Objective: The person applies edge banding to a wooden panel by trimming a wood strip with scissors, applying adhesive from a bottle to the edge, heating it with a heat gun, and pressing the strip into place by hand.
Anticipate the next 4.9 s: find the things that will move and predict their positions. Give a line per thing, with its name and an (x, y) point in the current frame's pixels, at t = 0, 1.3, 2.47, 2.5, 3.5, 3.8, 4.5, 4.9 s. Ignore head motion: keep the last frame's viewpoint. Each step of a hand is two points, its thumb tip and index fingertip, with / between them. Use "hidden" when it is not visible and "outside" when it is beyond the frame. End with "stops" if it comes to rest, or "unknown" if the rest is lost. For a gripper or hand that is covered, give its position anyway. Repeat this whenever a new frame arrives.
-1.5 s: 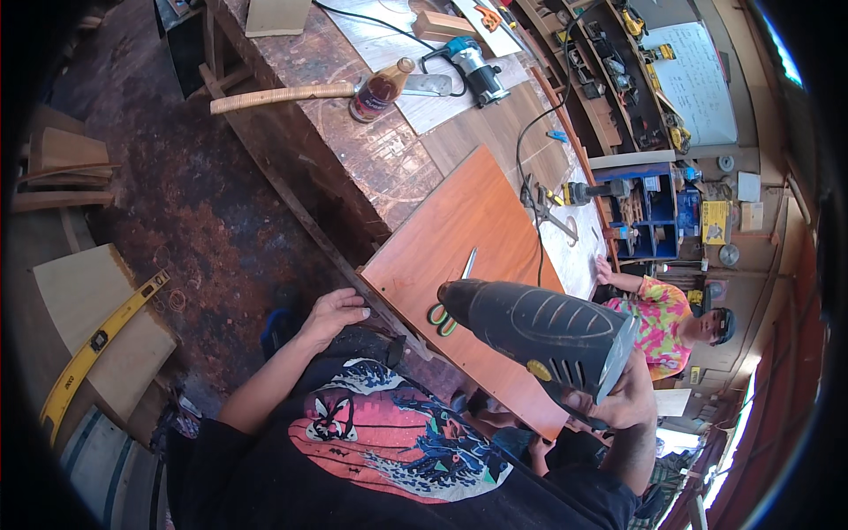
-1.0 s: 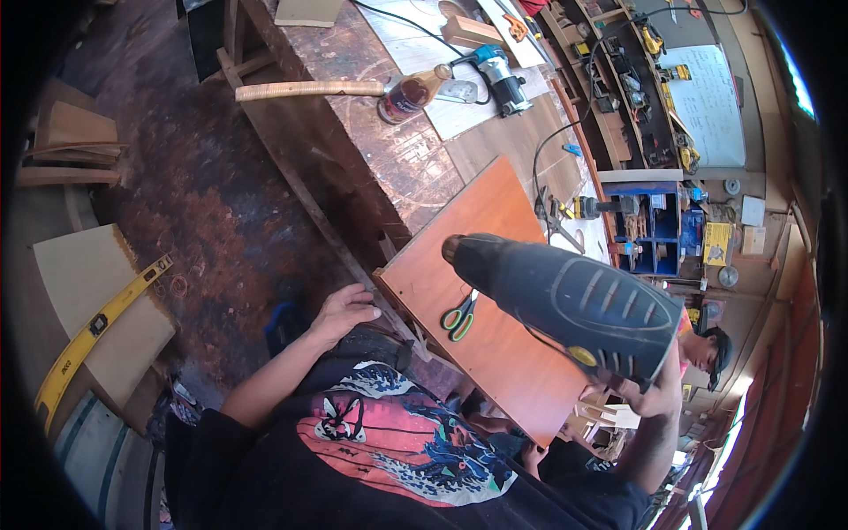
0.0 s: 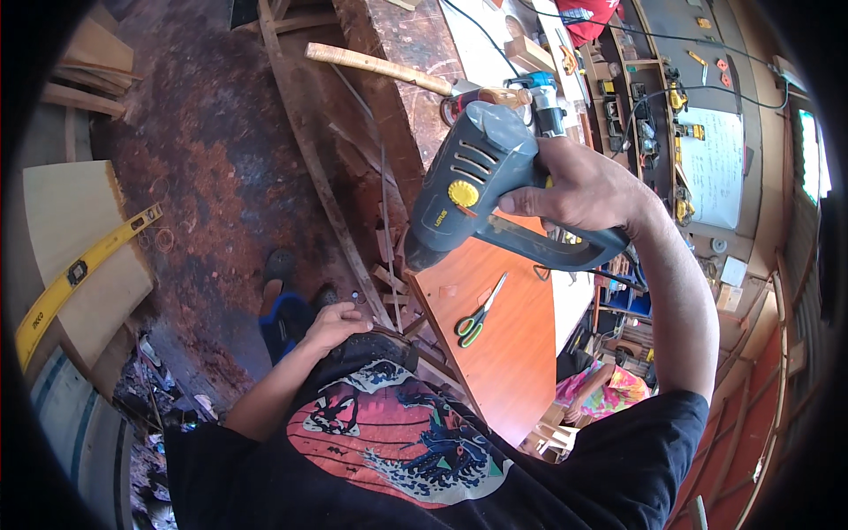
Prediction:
grey heat gun: (480, 183) (500, 192) (584, 336) (576, 334) (523, 353) stops
short brown edge banding strip: hidden hidden (442, 288) (440, 285) (448, 314) (431, 322) (394, 289) (381, 280)
left hand: (369, 324)/(352, 303) (369, 325)/(354, 304) (429, 302)/(439, 282) (428, 296)/(436, 277) (447, 321)/(441, 308) (419, 319)/(419, 302) (391, 296)/(408, 281) (374, 284)/(395, 269)
right hand: (500, 206)/(513, 164) (532, 220)/(543, 195) (581, 381)/(584, 353) (572, 378)/(573, 352) (502, 381)/(513, 378) (433, 344)/(461, 318) (378, 296)/(399, 284) (370, 289)/(390, 271)

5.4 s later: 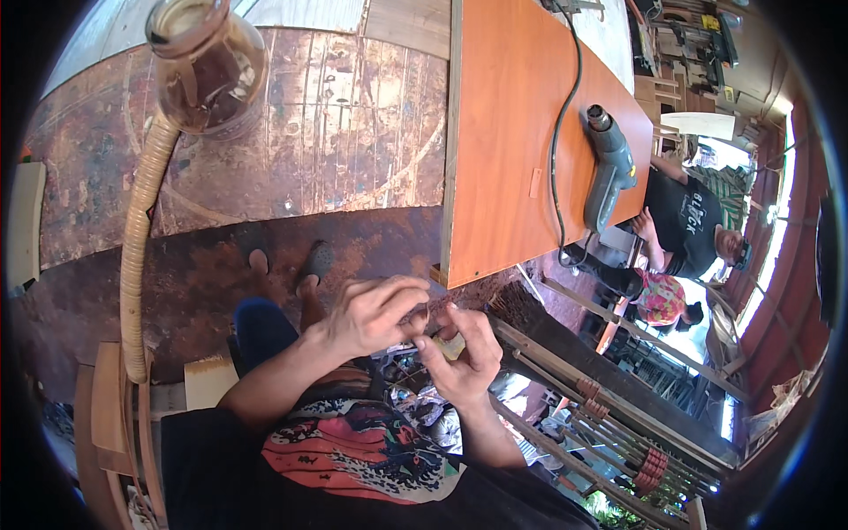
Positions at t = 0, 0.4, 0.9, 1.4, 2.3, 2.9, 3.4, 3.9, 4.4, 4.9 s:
short brown edge banding strip: (436, 307) (434, 286) (439, 281) (440, 281) (442, 284) (440, 285) (436, 282) (441, 286) (442, 287) (439, 278)
left hand: (418, 308)/(419, 293) (427, 291)/(426, 271) (428, 289)/(429, 261) (430, 286)/(434, 267) (430, 287)/(433, 270) (426, 285)/(431, 276) (425, 285)/(430, 276) (430, 287)/(432, 268) stops
right hand: (426, 327)/(447, 302) (438, 296)/(445, 287) (449, 290)/(453, 282) (446, 291)/(454, 283) (445, 292)/(455, 285) (440, 290)/(472, 279) (438, 283)/(477, 265) (442, 301)/(483, 265) (442, 302)/(474, 268) (460, 298)/(489, 265)

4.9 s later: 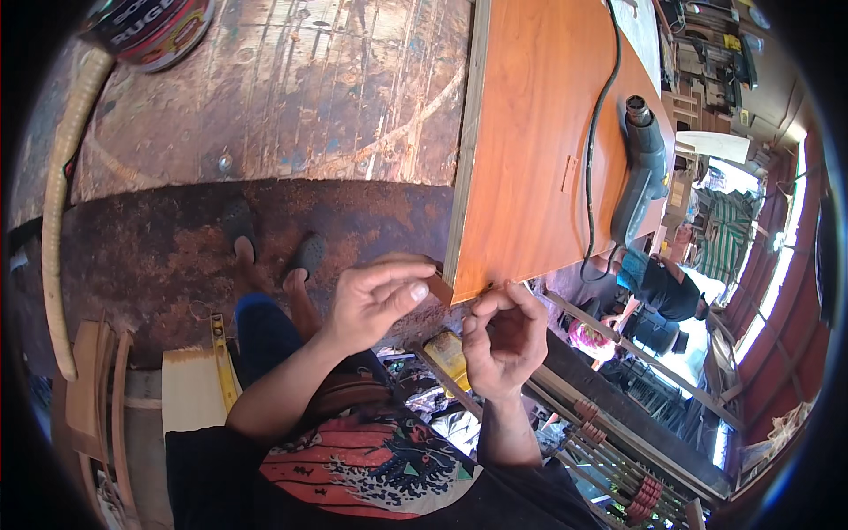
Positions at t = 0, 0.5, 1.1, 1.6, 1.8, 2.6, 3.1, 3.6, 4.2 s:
left hand: (427, 291)/(433, 271) (433, 271)/(439, 253) (411, 243)/(413, 215) (397, 259)/(385, 215) (378, 231)/(385, 210) (391, 254)/(393, 217) (393, 275)/(394, 222) (376, 248)/(365, 197) (356, 223)/(359, 186)
right hand: (465, 315)/(506, 276) (464, 298)/(503, 255) (456, 276)/(496, 224) (451, 265)/(489, 202) (446, 260)/(479, 195) (440, 250)/(474, 189) (447, 256)/(478, 189) stops

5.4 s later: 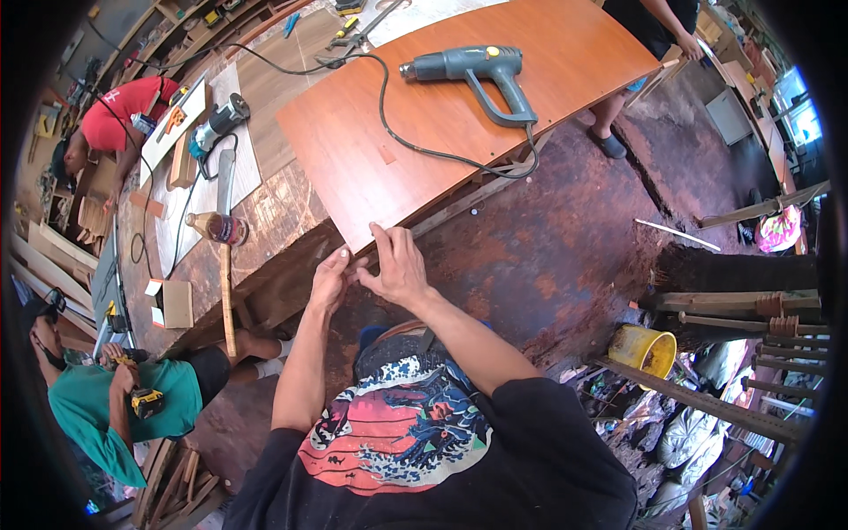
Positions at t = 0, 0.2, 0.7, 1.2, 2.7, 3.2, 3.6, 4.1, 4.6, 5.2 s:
left hand: (344, 246)/(355, 239) (344, 241)/(361, 236) (349, 246)/(366, 243) (379, 260)/(391, 251) (390, 262)/(398, 255) (390, 260)/(397, 255) (393, 262)/(398, 255) (392, 263)/(403, 257) stops
right hand: (365, 267)/(372, 223) (359, 257)/(373, 223) (356, 251)/(371, 231) (370, 261)/(363, 246) (380, 259)/(375, 253) (377, 256)/(376, 250) (381, 257)/(381, 245) (383, 257)/(381, 245) (383, 261)/(384, 237) (382, 256)/(386, 237)

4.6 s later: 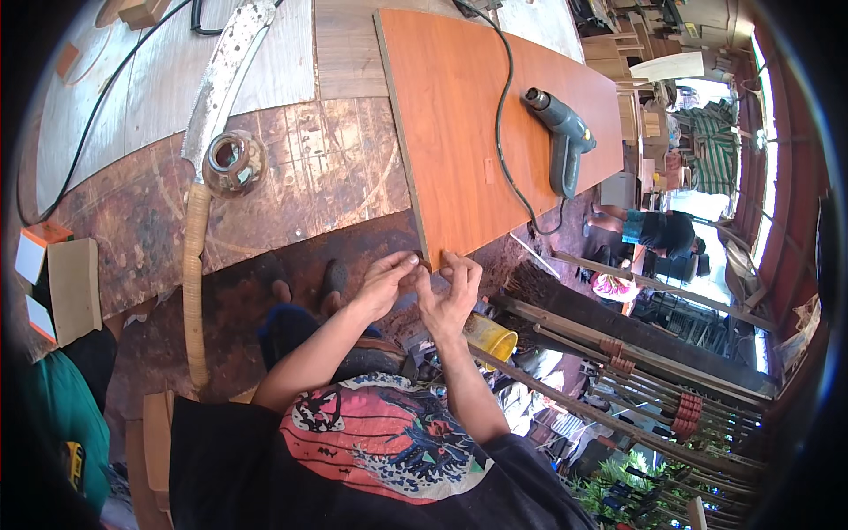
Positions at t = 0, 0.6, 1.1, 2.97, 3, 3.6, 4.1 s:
left hand: (412, 255)/(420, 255) (413, 259)/(421, 254) (412, 262)/(419, 256) (401, 254)/(396, 236) (396, 252)/(392, 231) (369, 233)/(396, 219) (405, 252)/(428, 222)
right hand: (426, 268)/(446, 250) (425, 262)/(445, 249) (427, 268)/(445, 251) (449, 291)/(459, 265) (443, 293)/(453, 269) (405, 272)/(417, 256) (354, 203)/(366, 195)

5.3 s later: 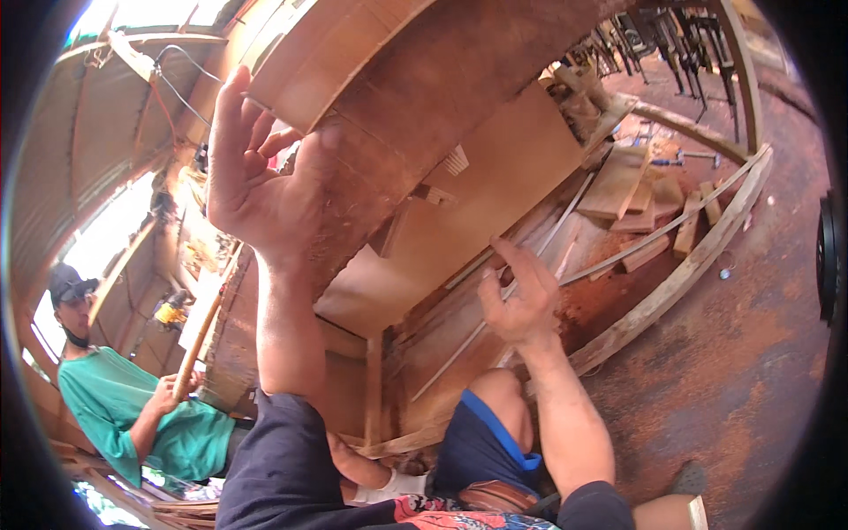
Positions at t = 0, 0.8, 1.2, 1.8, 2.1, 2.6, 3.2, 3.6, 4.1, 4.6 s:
short brown edge banding strip: hidden hidden hidden hidden hidden hidden hidden hidden (352, 120) (353, 93)
left hand: (315, 111)/(220, 66) (261, 96)/(233, 61) (361, 131)/(263, 74) (342, 156)/(280, 60) (302, 136)/(301, 65) (294, 146)/(309, 76) (297, 165)/(316, 77) (342, 180)/(338, 71) (331, 119)/(334, 69) (343, 94)/(335, 51)
right hand: (489, 267)/(492, 238) (504, 277)/(511, 248) (502, 275)/(511, 243) (518, 261)/(533, 225) (499, 232)/(496, 191) (359, 67)/(355, 74) (368, 55)/(359, 76) (394, 92)/(387, 74) (443, 38)/(409, 32) outside/(442, 6)

